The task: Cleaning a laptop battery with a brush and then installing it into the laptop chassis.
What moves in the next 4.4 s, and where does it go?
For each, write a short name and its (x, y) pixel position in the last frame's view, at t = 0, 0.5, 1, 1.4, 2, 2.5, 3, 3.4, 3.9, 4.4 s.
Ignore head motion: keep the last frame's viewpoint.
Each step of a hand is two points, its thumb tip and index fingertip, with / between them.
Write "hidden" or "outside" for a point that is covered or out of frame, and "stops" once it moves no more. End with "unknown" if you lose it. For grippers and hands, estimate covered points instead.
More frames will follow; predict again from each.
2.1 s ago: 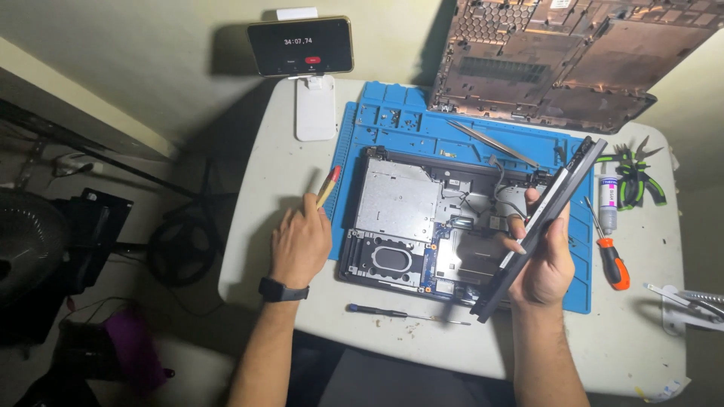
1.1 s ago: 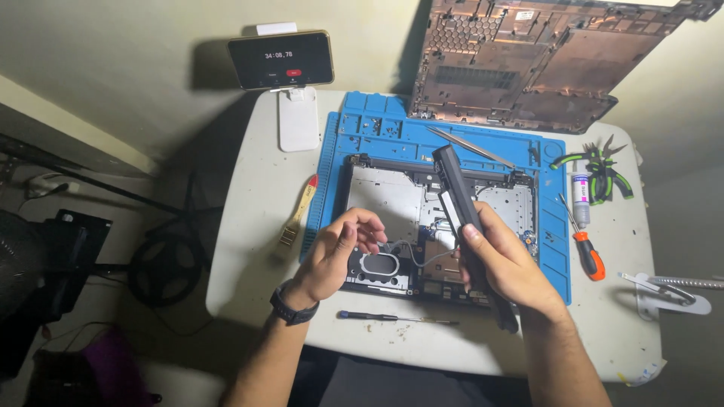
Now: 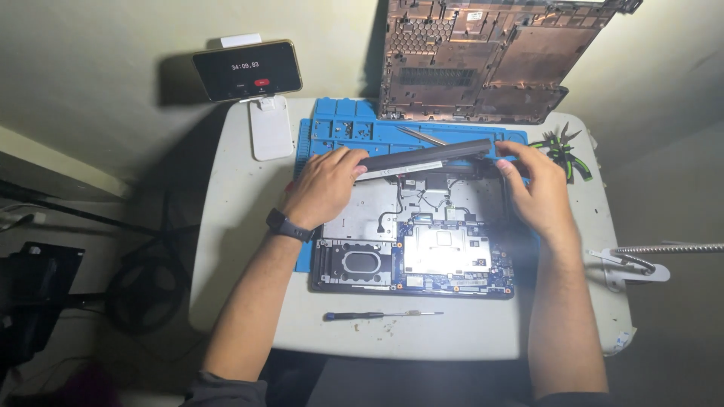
long black laptop battery with yellow label: (405, 162) (422, 166) (420, 160) (417, 157) (416, 157) (415, 161) (412, 160) stops
left hand: (363, 167)/(368, 157) (384, 162)/(386, 154) (383, 156)/(387, 151) (381, 153)/(384, 148) (380, 153)/(380, 147) (378, 155)/(381, 149) (350, 149)/(362, 145) stops
right hand: (499, 161)/(497, 145) (492, 167)/(491, 156) (491, 167)/(488, 149) (489, 167)/(485, 146) (492, 171)/(482, 150) (482, 171)/(475, 154) stops

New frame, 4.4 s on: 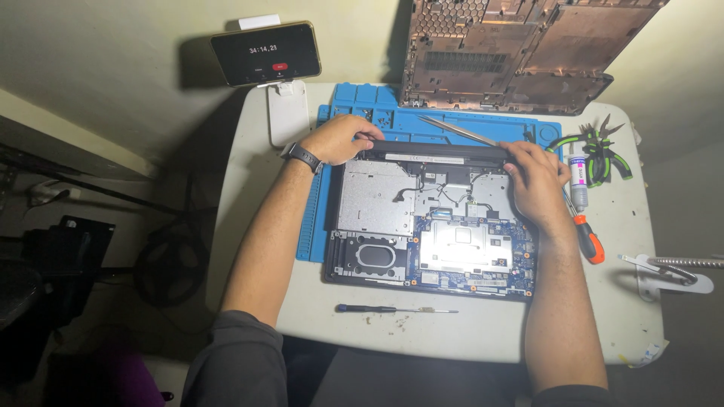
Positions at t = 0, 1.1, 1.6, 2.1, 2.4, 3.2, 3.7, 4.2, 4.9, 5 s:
long black laptop battery with yellow label: (430, 151) (455, 115) (522, 121) (438, 139) (435, 140) (438, 150) stops
left hand: (369, 144)/(382, 138) (442, 93)/(444, 84) (446, 140)/(453, 100) (378, 136)/(391, 123) (380, 140)/(389, 125) (385, 144)/(394, 133) (383, 139)/(395, 132) (367, 133)/(375, 132) stops
right hand: (507, 164)/(503, 146) (467, 157)/(483, 116) (459, 146)/(471, 115) (525, 159)/(525, 133) (509, 146)/(514, 137) (502, 150)/(502, 142) (504, 157)/(504, 148) stops

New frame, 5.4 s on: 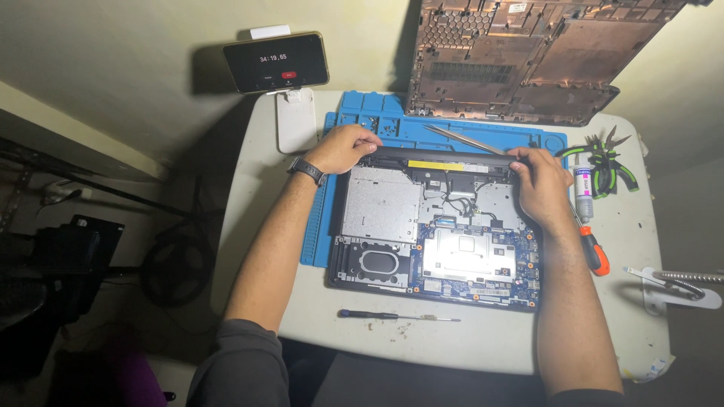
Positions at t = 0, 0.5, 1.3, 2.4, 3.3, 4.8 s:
left hand: (375, 147)/(380, 145) (373, 150)/(378, 147) (368, 159)/(378, 151) (377, 172)/(378, 153) stops
right hand: (514, 161)/(512, 153) (513, 166)/(511, 157) (512, 175)/(510, 162) (495, 197)/(496, 176) (459, 225)/(449, 215) (459, 200)/(453, 200)

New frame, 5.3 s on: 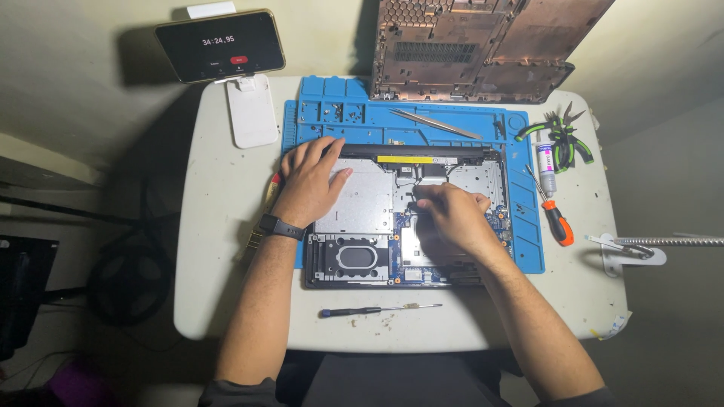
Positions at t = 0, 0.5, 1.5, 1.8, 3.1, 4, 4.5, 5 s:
left hand: (346, 170)/(343, 143) (347, 170)/(342, 143) (346, 171)/(342, 143) (347, 170)/(343, 144) (440, 208)/(440, 208) (443, 206)/(446, 204) (442, 208)/(444, 205) (434, 213)/(432, 210)
right hand: (419, 200)/(420, 193) (419, 199)/(421, 199) (429, 204)/(431, 202) (441, 201)/(435, 202) (460, 210)/(472, 204) (449, 228)/(450, 215) (451, 224)/(451, 210) (443, 222)/(444, 213)

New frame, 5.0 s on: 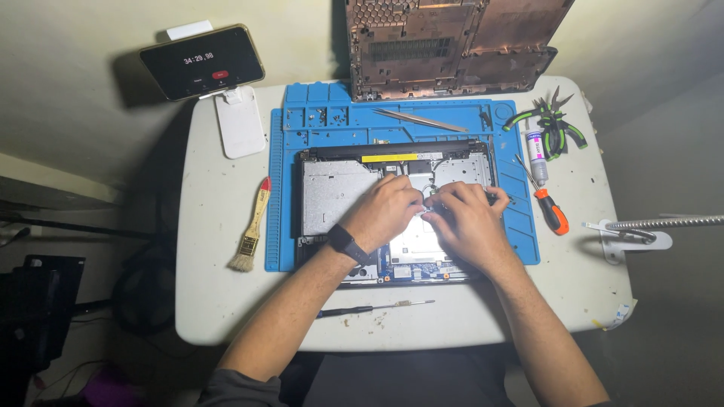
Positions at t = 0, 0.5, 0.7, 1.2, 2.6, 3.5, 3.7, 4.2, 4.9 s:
wooden brush with red tip: (255, 224) (255, 224) (255, 224) (250, 216) (431, 136) (315, 143) (285, 129) (262, 160) (265, 207)
left hand: (418, 207)/(417, 205) (420, 206)/(417, 206) (417, 212)/(415, 202) (253, 218)/(245, 215) (434, 135)/(428, 147) (318, 147)/(313, 154) (285, 130)/(278, 130) (276, 156)/(254, 155) (287, 211)/(272, 199)
right hand: (428, 216)/(429, 207) (428, 214)/(429, 206) (430, 216)/(432, 208) (437, 242)/(430, 219) (424, 289)/(449, 241) (425, 292)/(448, 245) (425, 291)/(448, 245) (425, 292)/(447, 242) (520, 206)/(526, 198)

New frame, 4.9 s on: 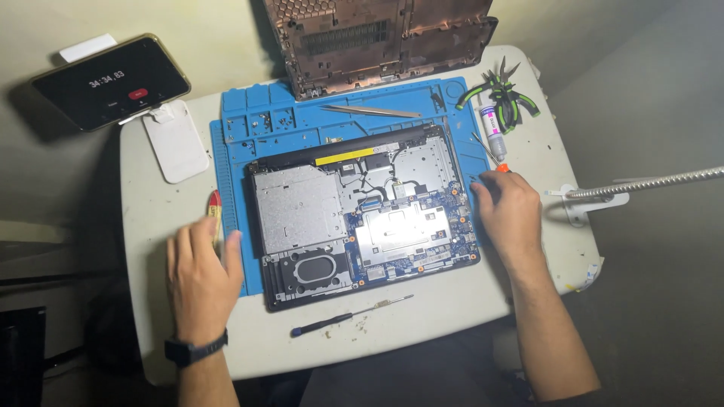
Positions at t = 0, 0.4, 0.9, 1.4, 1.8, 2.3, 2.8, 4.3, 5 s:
precision screwdriver with black and blue handle: (352, 314) (350, 314) (272, 283) (269, 179) (271, 184) (280, 188) (191, 153) (209, 139) (223, 136)
tiny screw: hidden hidden hidden (357, 165) (359, 171) (366, 171) (262, 152) (231, 175) hidden
left hand: (234, 235)/(216, 224) (344, 324)/(338, 312) (269, 293)/(242, 277) (219, 173)/(217, 178) (235, 179)/(229, 185) (253, 183)/(246, 189) (153, 145)/(148, 149) (206, 125)/(203, 122) (217, 127)/(207, 94)
right hand: (477, 185)/(482, 176) (477, 182)/(480, 181) (467, 181)/(465, 178) (364, 163)/(361, 164) (365, 173)/(361, 172) (371, 172)/(365, 173) (336, 205)/(335, 170) (310, 237)/(312, 201) (310, 237)/(311, 203)

